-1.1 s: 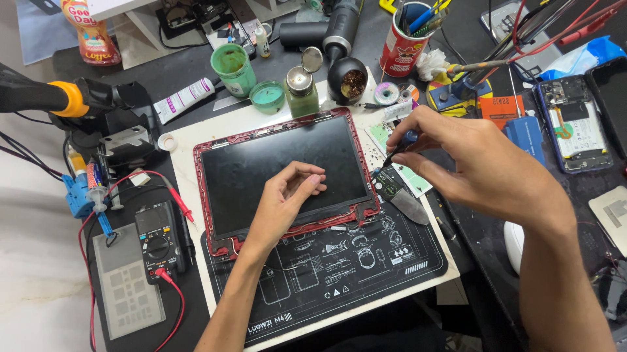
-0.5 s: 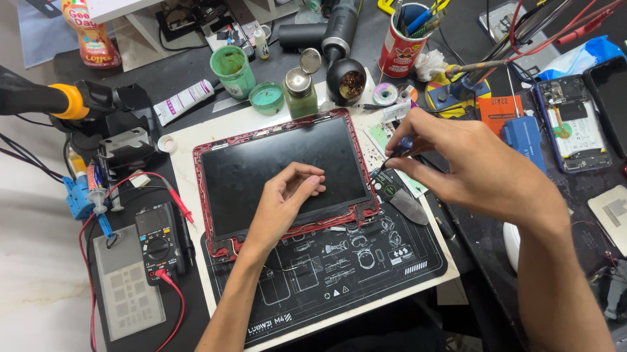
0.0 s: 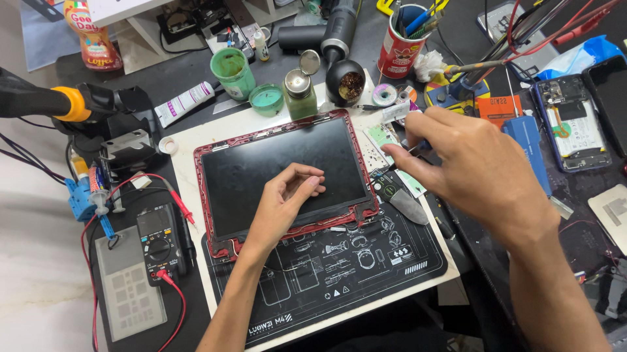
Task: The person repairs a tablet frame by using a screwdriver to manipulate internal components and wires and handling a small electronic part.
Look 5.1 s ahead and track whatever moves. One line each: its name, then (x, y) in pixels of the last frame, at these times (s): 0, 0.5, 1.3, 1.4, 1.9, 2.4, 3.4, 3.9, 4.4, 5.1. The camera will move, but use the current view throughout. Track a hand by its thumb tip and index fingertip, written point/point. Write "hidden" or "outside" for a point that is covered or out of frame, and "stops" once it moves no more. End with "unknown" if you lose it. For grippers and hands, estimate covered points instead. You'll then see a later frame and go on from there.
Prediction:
right hand: (391, 152)/(415, 140) (389, 180)/(395, 159) (374, 167)/(389, 144) (378, 167)/(385, 140) (372, 165)/(376, 134) (384, 166)/(375, 141) (384, 180)/(381, 148) (382, 173)/(376, 148) (378, 170)/(371, 147) (382, 184)/(366, 152)

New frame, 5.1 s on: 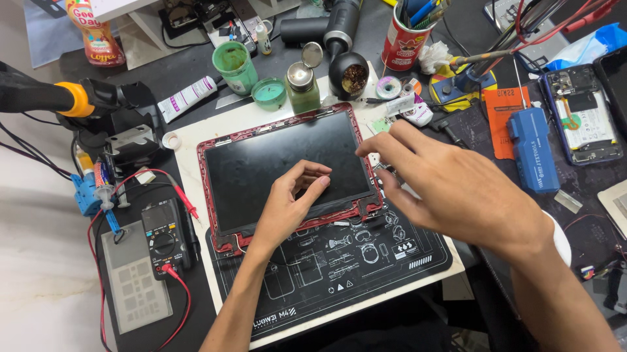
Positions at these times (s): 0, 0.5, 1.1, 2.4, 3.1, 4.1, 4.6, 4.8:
left hand: (327, 181)/(329, 174) (327, 182)/(329, 174) (328, 183)/(329, 174) (330, 184)/(331, 174) (330, 184)/(330, 174) (332, 187)/(331, 177) (335, 189)/(334, 181) (344, 192)/(344, 184)
right hand: (385, 179)/(369, 147) (378, 175)/(375, 146) (383, 162)/(388, 147) (384, 162)/(384, 132) (447, 108)/(442, 74) (428, 141)/(426, 123) (417, 154)/(425, 125) (416, 165)/(422, 124)

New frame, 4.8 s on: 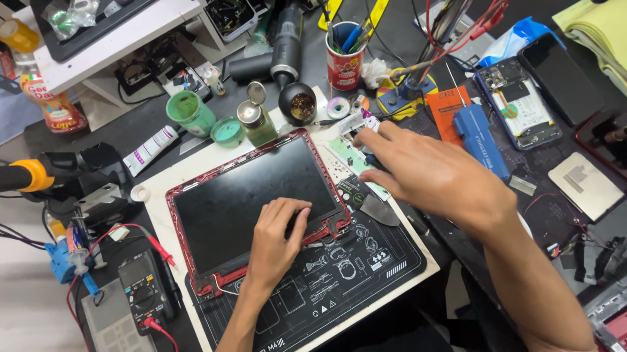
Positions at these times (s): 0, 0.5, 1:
left hand: (308, 211)/(307, 204) (372, 235)/(377, 224) (433, 269)/(445, 262)
right hand: (361, 178)/(362, 139) (457, 255)/(468, 220) outside

